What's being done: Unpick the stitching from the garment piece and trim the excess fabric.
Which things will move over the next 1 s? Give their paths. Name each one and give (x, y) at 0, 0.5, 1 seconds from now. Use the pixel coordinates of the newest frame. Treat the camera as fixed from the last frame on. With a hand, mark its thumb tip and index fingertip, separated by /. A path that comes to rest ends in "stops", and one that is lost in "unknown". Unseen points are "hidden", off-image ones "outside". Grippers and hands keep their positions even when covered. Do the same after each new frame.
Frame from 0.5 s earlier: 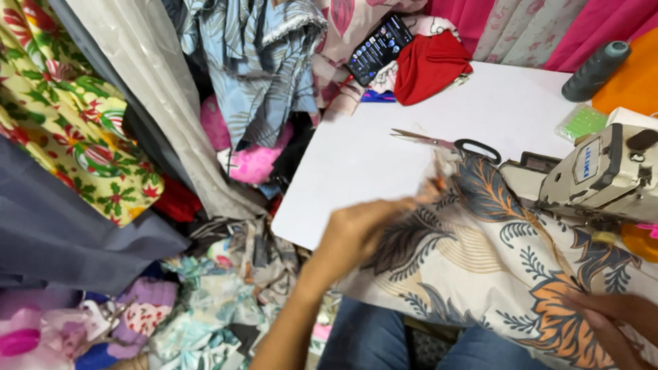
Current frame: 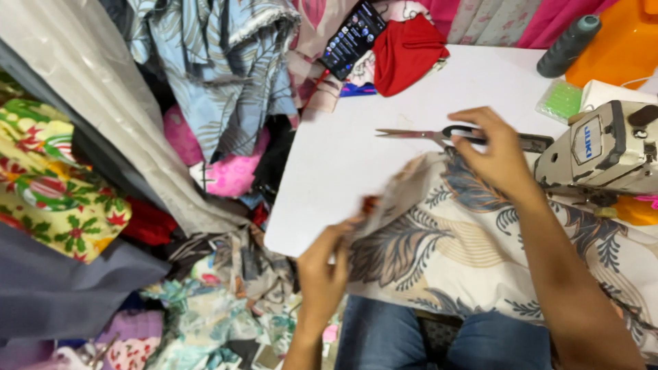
beige leaf-print fabric piece: (473, 247) (436, 235) (439, 265)
black-handled scissors: (434, 136) (439, 123) (435, 126)
left hand: (342, 238)/(354, 229) (303, 195)/(307, 188) (351, 240)/(299, 171)
right hand: (455, 136)/(449, 118) (454, 149)/(455, 124) (361, 183)/(363, 174)

